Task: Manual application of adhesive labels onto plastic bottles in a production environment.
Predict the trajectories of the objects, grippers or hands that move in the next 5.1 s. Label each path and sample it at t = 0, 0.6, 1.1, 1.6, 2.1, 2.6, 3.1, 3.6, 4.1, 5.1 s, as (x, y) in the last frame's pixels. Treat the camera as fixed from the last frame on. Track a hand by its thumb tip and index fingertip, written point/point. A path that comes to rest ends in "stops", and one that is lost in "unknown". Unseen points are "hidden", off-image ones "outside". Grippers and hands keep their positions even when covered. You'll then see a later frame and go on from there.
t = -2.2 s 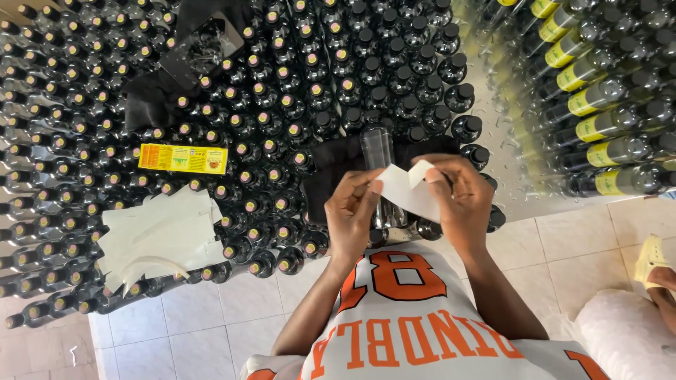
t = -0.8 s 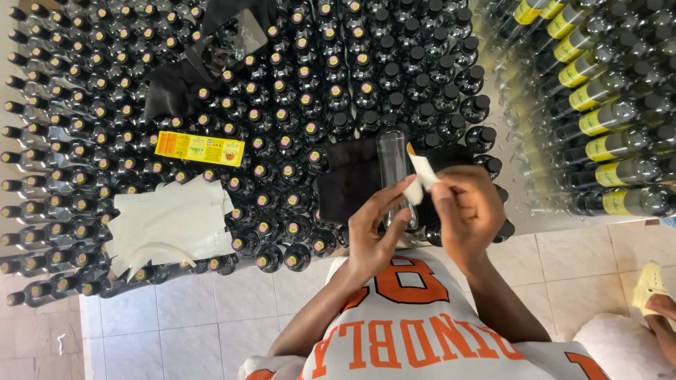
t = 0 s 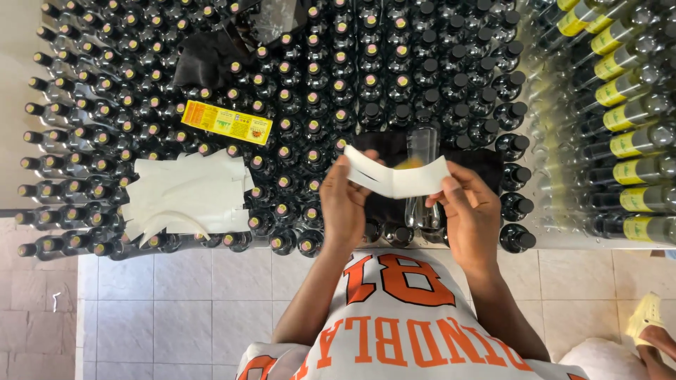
clear plastic bottle with black cap: (424, 171) (424, 171) (424, 171) (424, 171) (424, 171) (424, 171) (424, 171) (424, 171) (424, 171) (441, 151)
yellow adhesive label: (420, 180) (489, 166) (456, 178) (436, 169) (436, 196) (434, 168) (433, 167) (431, 167) (431, 167) (443, 161)
white label backing strip: (369, 173) (179, 178) hidden hidden hidden hidden hidden hidden hidden hidden
left hand: (341, 163)/(360, 155) (142, 184)/(136, 176) (441, 216)/(436, 181) (404, 169)/(405, 162) (413, 193)/(407, 187) (412, 167)/(406, 154) (412, 164)/(406, 152) (411, 165)/(404, 152) (410, 164)/(403, 153) (423, 157)/(414, 139)
right hand: (446, 183)/(442, 168) (514, 175)/(520, 167) (463, 202)/(469, 193) (443, 208)/(433, 197) (451, 191)/(453, 193) (443, 163)/(450, 168) (444, 163)/(448, 169) (444, 161)/(448, 169) (443, 162)/(447, 170) (466, 183)/(464, 165)

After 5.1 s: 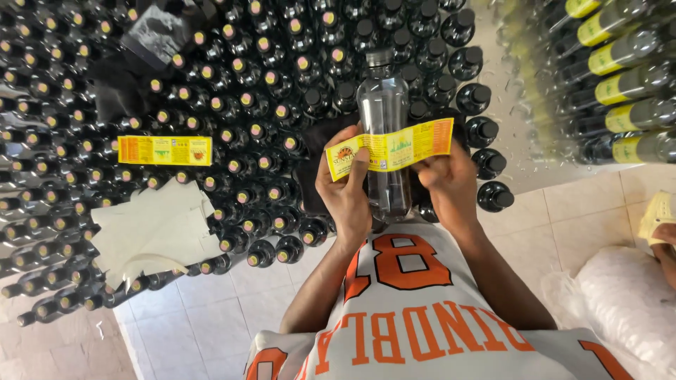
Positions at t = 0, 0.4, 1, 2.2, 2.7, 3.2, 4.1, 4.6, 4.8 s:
clear plastic bottle with black cap: (386, 139) (422, 133) (411, 166) (381, 165) (393, 162) (395, 164) (408, 161) (426, 159) (455, 163)
yellow adhesive label: (391, 150) (421, 161) (415, 201) (383, 178) (398, 174) (403, 170) (419, 166) (435, 168) (458, 176)
left hand: (366, 152)/(354, 133) (397, 167)/(372, 132) (373, 182)/(387, 169) (396, 186)/(364, 140) (408, 181)/(380, 139) (411, 177)/(383, 131) (429, 175)/(416, 124) (464, 183)/(452, 142) (497, 184)/(486, 163)
right hand: (418, 171)/(417, 145) (396, 197)/(405, 154) (393, 195)/(425, 160) (392, 218)/(400, 167) (401, 212)/(424, 162) (407, 201)/(433, 165) (429, 195)/(449, 174) (433, 202)/(468, 158) (520, 189)/(551, 140)

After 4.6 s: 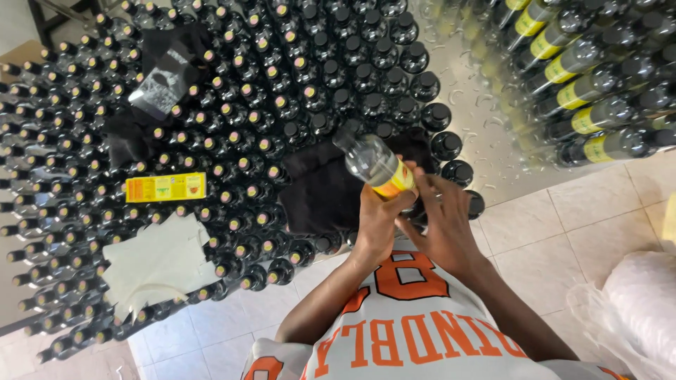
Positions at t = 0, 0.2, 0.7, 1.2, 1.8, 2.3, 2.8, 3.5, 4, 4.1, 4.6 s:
clear plastic bottle with black cap: (384, 174) (410, 175) (513, 149) outside outside hidden hidden hidden hidden hidden hidden
clear plastic bottle with black cap: hidden hidden hidden hidden hidden hidden hidden (356, 131) (305, 181) (306, 185) (315, 188)
yellow adhesive label: (393, 182) (414, 187) (488, 157) (512, 1) outside hidden hidden hidden hidden hidden hidden
left hand: (420, 193)/(406, 157) (448, 191)/(438, 173) (538, 188)/(508, 145) (400, 165)/(366, 136) (388, 172)/(355, 147) (385, 167)/(351, 141) (368, 181)/(340, 156) (311, 202)/(298, 177) (293, 206)/(283, 187) (293, 205)/(284, 186) (293, 197)/(286, 189)
right hand: (399, 214)/(418, 170) (464, 192)/(482, 146) (523, 136)/(539, 123) outside outside unknown

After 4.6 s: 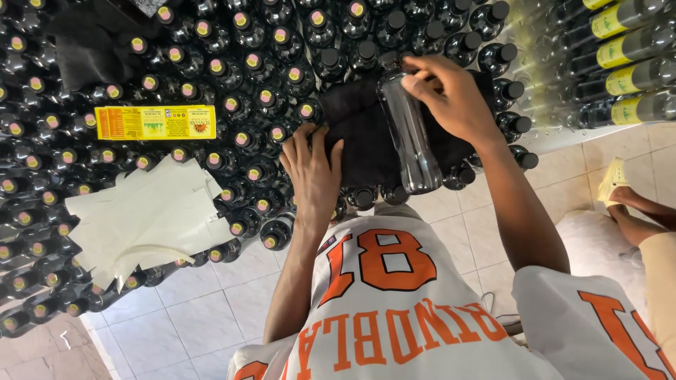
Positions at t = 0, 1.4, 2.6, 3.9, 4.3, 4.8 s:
yellow adhesive label: (155, 122) (157, 121) (411, 147) (460, 130) (470, 144) (406, 136)
white label backing strip: hidden hidden (416, 155) (453, 187) (396, 173) (336, 159)
left hand: (339, 141)/(326, 130) (209, 139)/(200, 127) (396, 162)/(394, 149) (424, 169)/(415, 158) (445, 196)/(438, 148) (294, 161)/(315, 141)
right hand: (409, 84)/(407, 61) (486, 93)/(477, 81) (401, 167)/(407, 138) (514, 121)/(507, 116) (440, 176)/(431, 171) (451, 140)/(440, 131)

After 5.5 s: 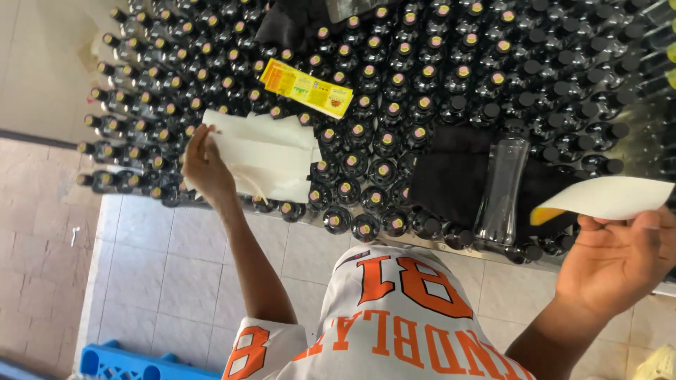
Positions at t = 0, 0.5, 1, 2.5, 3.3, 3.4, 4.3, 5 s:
yellow adhesive label: (602, 197) (514, 226) (479, 198) (526, 186) (521, 181) stops
left hand: (208, 140)/(204, 128) (479, 255)/(487, 212) (451, 202)/(449, 192) (506, 177)/(493, 164) (502, 170)/(491, 159) stops
right hand: (646, 219)/(636, 221) (521, 245)/(520, 245) (493, 248)/(488, 229) (541, 186)/(541, 182) stops

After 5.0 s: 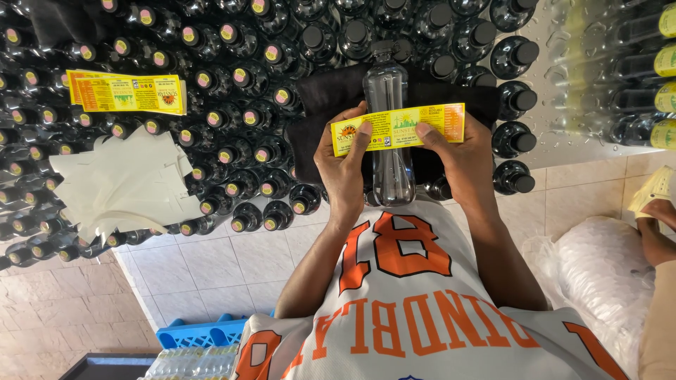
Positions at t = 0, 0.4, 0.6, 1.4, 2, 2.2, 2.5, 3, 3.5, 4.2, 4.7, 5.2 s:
clear plastic bottle with black cap: (389, 127) (388, 127) (393, 125) (426, 104) (387, 152) (365, 175) (351, 155) (342, 149) (359, 156) (379, 146) (398, 140) (433, 119)
yellow adhesive label: (398, 128) (398, 126) (403, 133) (433, 138) (392, 204) (371, 219) (368, 197) (350, 158) (363, 172) (381, 169) (406, 163) (441, 146)
left hand: (369, 126)/(360, 113) (372, 124)/(365, 116) (371, 128)/(363, 117) (334, 185)/(315, 164) (330, 201)/(353, 184) (307, 205)/(362, 218) (306, 162)/(333, 139) (345, 161)/(334, 118) (355, 171)/(338, 121) (396, 174)/(371, 110) (410, 168)/(410, 115) (467, 184)/(451, 121)
right hand: (415, 128)/(422, 120) (412, 127)/(421, 118) (426, 134)/(433, 121) (385, 187)/(394, 143) (361, 195)/(402, 155) (359, 199)/(389, 169) (346, 215)/(374, 166) (349, 217)/(336, 184) (357, 222)/(361, 185) (379, 215)/(401, 152) (400, 201)/(433, 150) (431, 187)/(475, 143)

